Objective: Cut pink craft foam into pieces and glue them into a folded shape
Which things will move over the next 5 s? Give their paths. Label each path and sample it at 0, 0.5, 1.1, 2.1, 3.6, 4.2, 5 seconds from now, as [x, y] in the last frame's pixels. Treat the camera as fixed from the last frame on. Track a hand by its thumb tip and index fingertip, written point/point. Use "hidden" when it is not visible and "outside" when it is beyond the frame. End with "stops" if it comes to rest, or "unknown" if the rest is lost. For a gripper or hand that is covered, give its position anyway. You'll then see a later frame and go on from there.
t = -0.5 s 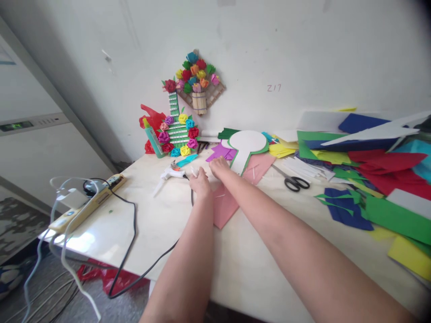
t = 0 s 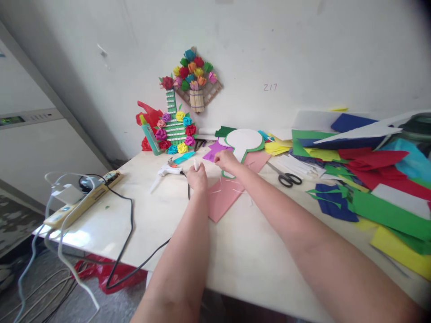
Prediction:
bunch of short white foam strips: [196, 164] [204, 168] hidden hidden [202, 177] stops
left hand: [202, 164]/[202, 169] [209, 173]/[206, 169] [209, 176]/[209, 167] [216, 173]/[215, 168] [222, 175]/[227, 169] [222, 177]/[228, 171] [225, 174]/[229, 170]
right hand: [217, 162]/[214, 163] [244, 175]/[239, 176] [222, 176]/[220, 178] [224, 188]/[219, 187] [229, 195]/[227, 182] [240, 189]/[244, 179] [250, 164]/[253, 163]

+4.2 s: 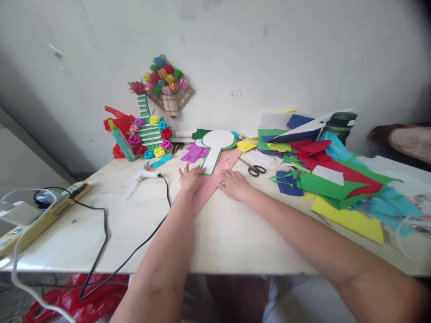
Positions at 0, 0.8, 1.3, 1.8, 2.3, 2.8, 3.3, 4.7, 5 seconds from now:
left hand: [199, 175]/[206, 170] [202, 172]/[206, 168] [210, 172]/[213, 168] [209, 172]/[211, 167] [207, 172]/[209, 167] [205, 170]/[207, 168] [214, 171]/[212, 166] [251, 175]/[249, 171] [255, 179]/[251, 174]
right hand: [216, 183]/[220, 175] [224, 160]/[227, 160] [218, 162]/[221, 160] [223, 158]/[221, 159] [218, 158]/[219, 156] [221, 154]/[220, 156] [234, 157]/[234, 158] [258, 168]/[255, 162] [258, 167]/[256, 159]

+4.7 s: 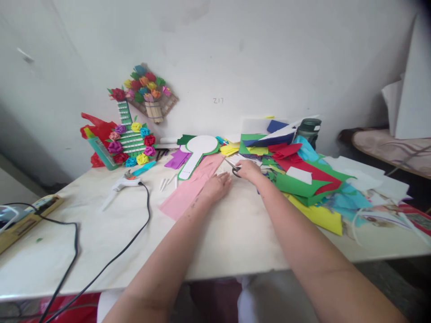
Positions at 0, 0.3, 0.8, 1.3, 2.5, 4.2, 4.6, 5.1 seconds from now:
black-handled scissors: [234, 168] [234, 168] [231, 166] [232, 159] [237, 155] [243, 160] stops
left hand: [230, 180]/[230, 175] [234, 183]/[231, 178] [216, 171]/[213, 170] [221, 172]/[219, 172] [224, 173]/[226, 173] unknown
right hand: [239, 172]/[236, 166] [238, 171]/[236, 164] [234, 171]/[233, 165] [233, 161]/[234, 158] [241, 158]/[241, 160] [220, 168]/[223, 170] [219, 184]/[225, 176] [211, 185]/[213, 176]

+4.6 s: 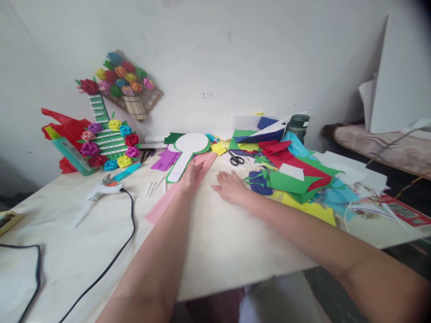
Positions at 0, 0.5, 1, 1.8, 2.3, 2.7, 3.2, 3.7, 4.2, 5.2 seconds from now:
pink craft sheet: [177, 189] [177, 189] [177, 189] [177, 189] [177, 189] [177, 189] [177, 189] [177, 189] [177, 189] [189, 195]
dark blue foam piece with green scraps: [259, 182] [259, 182] [259, 182] [272, 171] [274, 163] [284, 169] [283, 176] stops
large green foam sheet: [292, 183] [292, 183] [292, 183] [310, 178] [318, 175] stops
right hand: [212, 185]/[217, 176] [203, 187]/[205, 177] [215, 182]/[220, 171] [250, 177]/[253, 168] [258, 173]/[260, 167] [256, 170]/[256, 173] [253, 175]/[254, 172] [240, 163]/[244, 167] [251, 164]/[248, 156] [225, 173]/[223, 171]

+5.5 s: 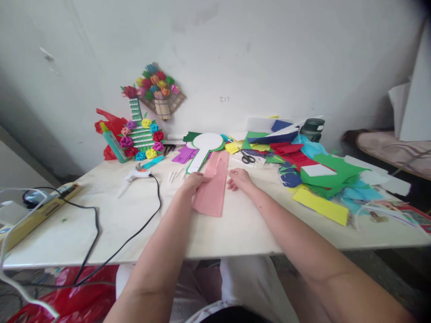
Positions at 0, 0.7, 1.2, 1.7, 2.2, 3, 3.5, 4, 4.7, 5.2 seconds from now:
pink craft sheet: [213, 184] [216, 182] [216, 185] [218, 179] [217, 180] [252, 157] [241, 166] [233, 172] [238, 169] [239, 169]
left hand: [212, 179]/[208, 177] [214, 175]/[214, 171] [213, 174]/[214, 170] [217, 182]/[216, 180] [211, 188]/[214, 186] [214, 177]/[211, 173] [201, 169]/[197, 168] [200, 170]/[197, 169] [195, 174]/[193, 166] [197, 170]/[197, 164]
right hand: [226, 173]/[228, 172] [225, 173]/[227, 163] [221, 176]/[220, 167] [229, 166]/[236, 156] [234, 156]/[233, 152] [268, 147]/[264, 147] [266, 156]/[270, 155] [234, 165]/[233, 155] [218, 179]/[218, 172] unknown

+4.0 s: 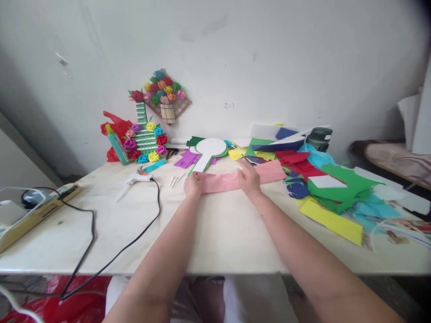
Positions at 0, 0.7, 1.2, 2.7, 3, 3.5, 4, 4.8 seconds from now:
left hand: [203, 176]/[199, 175] [198, 179]/[195, 171] [199, 176]/[200, 169] [215, 183]/[212, 178] [211, 179]/[210, 180] [207, 179]/[208, 178] [212, 181]/[211, 179] [204, 183]/[206, 176]
right hand: [238, 172]/[237, 162] [221, 186]/[222, 179] unknown

